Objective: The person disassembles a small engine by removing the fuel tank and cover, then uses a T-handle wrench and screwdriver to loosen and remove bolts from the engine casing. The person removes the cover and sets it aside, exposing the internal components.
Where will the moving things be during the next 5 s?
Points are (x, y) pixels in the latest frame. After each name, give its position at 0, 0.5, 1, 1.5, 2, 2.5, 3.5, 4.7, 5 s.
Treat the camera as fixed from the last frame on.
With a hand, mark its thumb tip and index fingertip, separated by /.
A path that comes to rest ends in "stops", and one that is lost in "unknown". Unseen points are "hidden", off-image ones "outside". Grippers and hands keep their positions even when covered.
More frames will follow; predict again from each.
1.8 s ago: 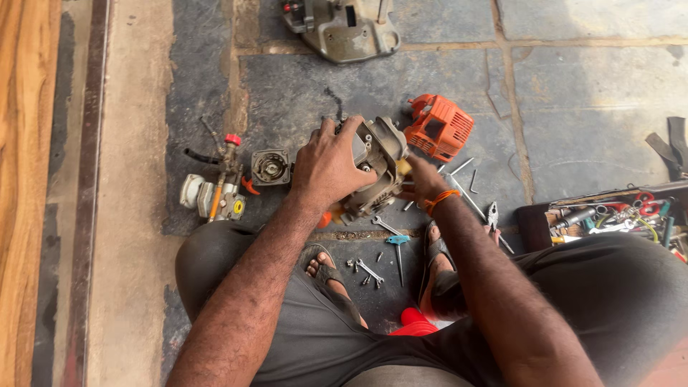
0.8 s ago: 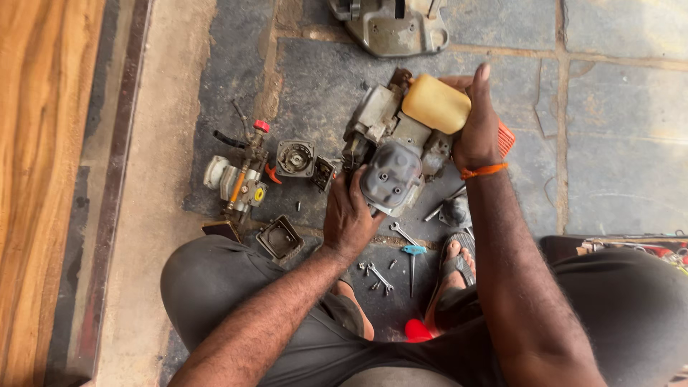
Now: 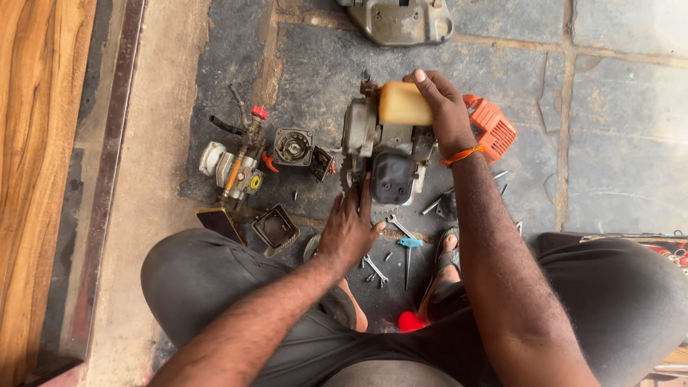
small engine with yellow fuel tank: (389, 140) (391, 146) (395, 150) (394, 155) (397, 155) (398, 156) (394, 151) stops
thin steel hex key: hidden hidden hidden hidden hidden (432, 200) (449, 187) hidden hidden
left hand: (386, 227)/(363, 176) (372, 171)/(352, 157) (383, 128)/(354, 97) (387, 139)/(341, 111) (392, 142)/(357, 92) (396, 148)/(360, 90) (398, 146)/(382, 88) (389, 112)/(357, 82) (370, 93)/(341, 72)
right hand: (419, 77)/(407, 86) (414, 105)/(410, 94) (424, 115)/(422, 99) (426, 127)/(450, 124) (403, 203)/(419, 207) (458, 204)/(452, 208) (473, 198)/(461, 205) (498, 209)/(504, 212) (495, 199)/(507, 205)

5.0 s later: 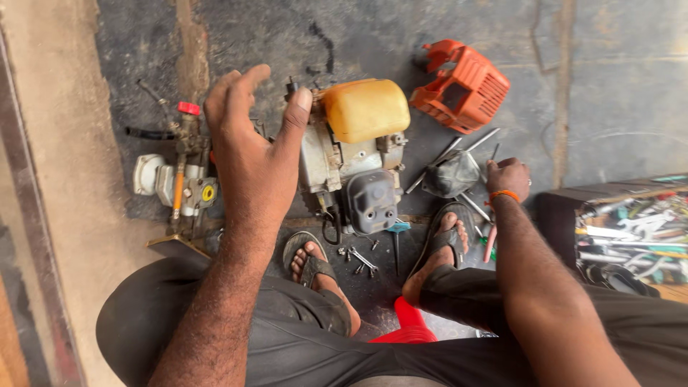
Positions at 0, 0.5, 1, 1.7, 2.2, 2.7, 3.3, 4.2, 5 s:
small engine with yellow fuel tank: (353, 153) (353, 153) (353, 153) (346, 153) (344, 142) (348, 136) (345, 140) (347, 148) (347, 148)
small dark hex key: (495, 154) (505, 149) (523, 141) (390, 222) (389, 225) (386, 229) (391, 229) (398, 229) (397, 229)
pliers with pink handles: (491, 239) (491, 239) (491, 239) (491, 239) (491, 239) (491, 239) (491, 239) (505, 210) (436, 229)
left hand: (309, 97)/(263, 66) (299, 81)/(268, 58) (377, 112)/(350, 87) (382, 162)/(355, 129) (390, 177)/(365, 143) (399, 192)/(378, 165) (404, 219)/(392, 191) (406, 242)/(416, 245) (413, 237)/(418, 245)
right hand: (486, 158)/(499, 164) (497, 146)/(503, 141) (522, 111)/(521, 107) (411, 211)/(411, 212) (407, 217)/(414, 209) (403, 217)/(410, 214) (398, 214)/(405, 220) (473, 223)/(513, 217) (442, 242)/(455, 229)

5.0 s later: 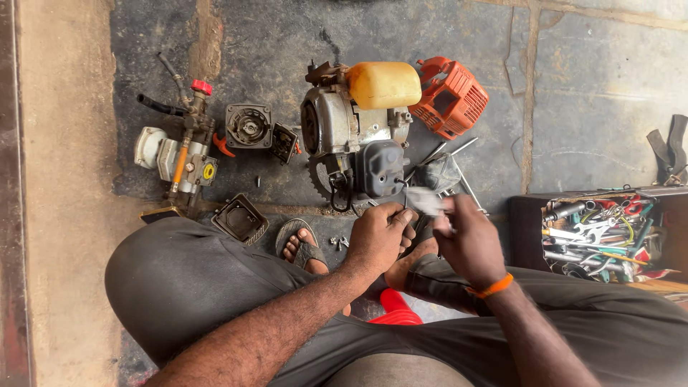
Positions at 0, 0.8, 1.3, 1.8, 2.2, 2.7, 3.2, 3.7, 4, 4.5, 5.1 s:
pliers with pink handles: (432, 206) (430, 195) (459, 218) (420, 231) (412, 238) (417, 242) (448, 196) (498, 186) (504, 214) (474, 194) (486, 180)
long T-handle wrench: (467, 186) (467, 186) (467, 186) (467, 186) (467, 186) (467, 186) (467, 186) (467, 186) (467, 186) (467, 186) (490, 176)
left hand: (410, 215)/(414, 225) (410, 210)/(412, 221) (404, 198)/(408, 204) (396, 161)/(403, 190) (399, 160)/(403, 187) (388, 162)/(388, 170) (341, 116)/(355, 123) (349, 112)/(364, 121) (334, 106)/(350, 114) (332, 98)/(345, 108) (358, 93)/(367, 103)
right hand: (436, 219)/(449, 207) (440, 206)/(451, 191) (461, 222)/(438, 219) (403, 269)/(417, 245) (393, 279)/(407, 249) (409, 272)/(410, 247) (437, 197)/(444, 192) (484, 182)/(493, 187) (486, 200)/(487, 197) (465, 199)/(477, 189) (474, 188)/(487, 187)

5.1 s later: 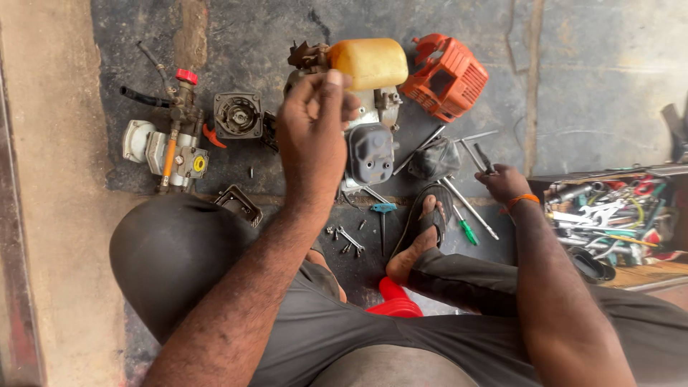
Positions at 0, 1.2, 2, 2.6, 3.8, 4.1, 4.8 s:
small engine with yellow fuel tank: (360, 108) (344, 101) (345, 111) stops
pliers with pink handles: (486, 163) (525, 176) (482, 210) (540, 268) hidden hidden (627, 255)
long T-handle wrench: (476, 161) (551, 167) (520, 201) (516, 236) (509, 226) (512, 221) (504, 217)
left hand: (339, 77)/(351, 87) (390, 144)/(383, 115) (405, 181)/(418, 154) (418, 191)/(421, 186) (417, 185)/(423, 180) stops
right hand: (474, 172)/(488, 171) (485, 158)/(489, 148) (454, 181)/(471, 176) (526, 281)/(518, 264) (680, 336)/outside (667, 299)/outside (634, 251)/(646, 215)

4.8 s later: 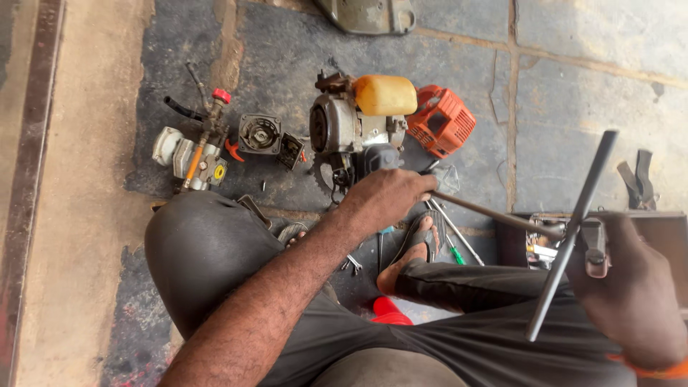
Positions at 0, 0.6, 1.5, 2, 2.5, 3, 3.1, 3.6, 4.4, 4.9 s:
small engine with yellow fuel tank: (361, 126) (361, 126) (361, 125) (362, 124) (361, 121) (370, 120) (369, 120) (370, 118) (370, 112) (376, 132)
pliers with pink handles: (595, 249) (481, 201) (466, 213) stops
long T-handle wrench: (497, 215) (492, 211) (468, 205) (464, 208) (479, 205) (462, 226) (461, 199) (478, 234) (465, 221) (476, 191)
left hand: (425, 197)/(425, 190) (424, 196)/(414, 188) (400, 203)/(385, 136) (404, 196)/(390, 140) (402, 187)/(392, 140) (395, 198)/(394, 153) (397, 190)/(390, 150) (399, 204)/(401, 137) (398, 158)/(411, 135) (412, 122)/(370, 73)
right hand: (600, 251)/(607, 223) (464, 207)/(474, 216) (566, 169)/(554, 155) (577, 183)/(567, 174) (592, 185)/(595, 244) (547, 243)/(552, 234) (527, 257)/(521, 222) (508, 288)/(511, 227) (506, 250)/(487, 212) (524, 213)/(539, 168)

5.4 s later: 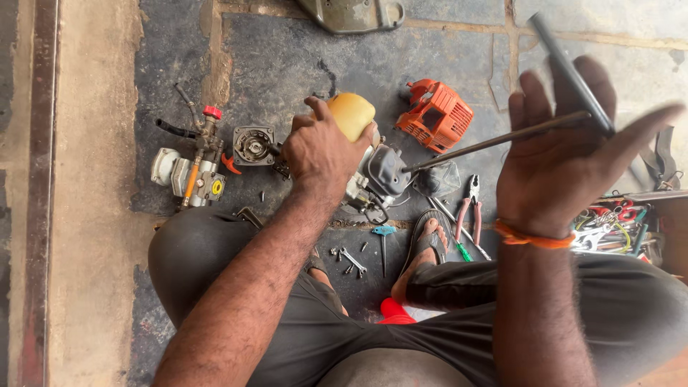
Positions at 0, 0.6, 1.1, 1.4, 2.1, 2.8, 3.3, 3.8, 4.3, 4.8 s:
small engine with yellow fuel tank: (355, 156) (349, 165) (338, 148) stops
pliers with pink handles: (471, 205) (471, 205) (471, 205) (471, 205) (587, 148) hidden hidden hidden hidden hidden
long T-handle wrench: (497, 141) (476, 117) (506, 107) (511, 122) (512, 124) (515, 125) (517, 131) (517, 138) (515, 144) (514, 153)
left hand: (370, 127)/(304, 99) (360, 148)/(302, 106) (477, 137)/(472, 124) (482, 140)/(478, 132) (481, 144)/(478, 131) (483, 146)/(486, 133) (484, 148)/(487, 134) (485, 154)/(486, 143) (482, 159)/(484, 150) (479, 164)/(483, 154)
right hand: (668, 132)/(582, 78) (590, 27)/(553, 31) (632, 51)/(539, 61) (468, 169)/(488, 173) (577, 148)/(578, 146) outside/(680, 129) outside outside/(685, 168) outside/(672, 203) outside/(663, 236)

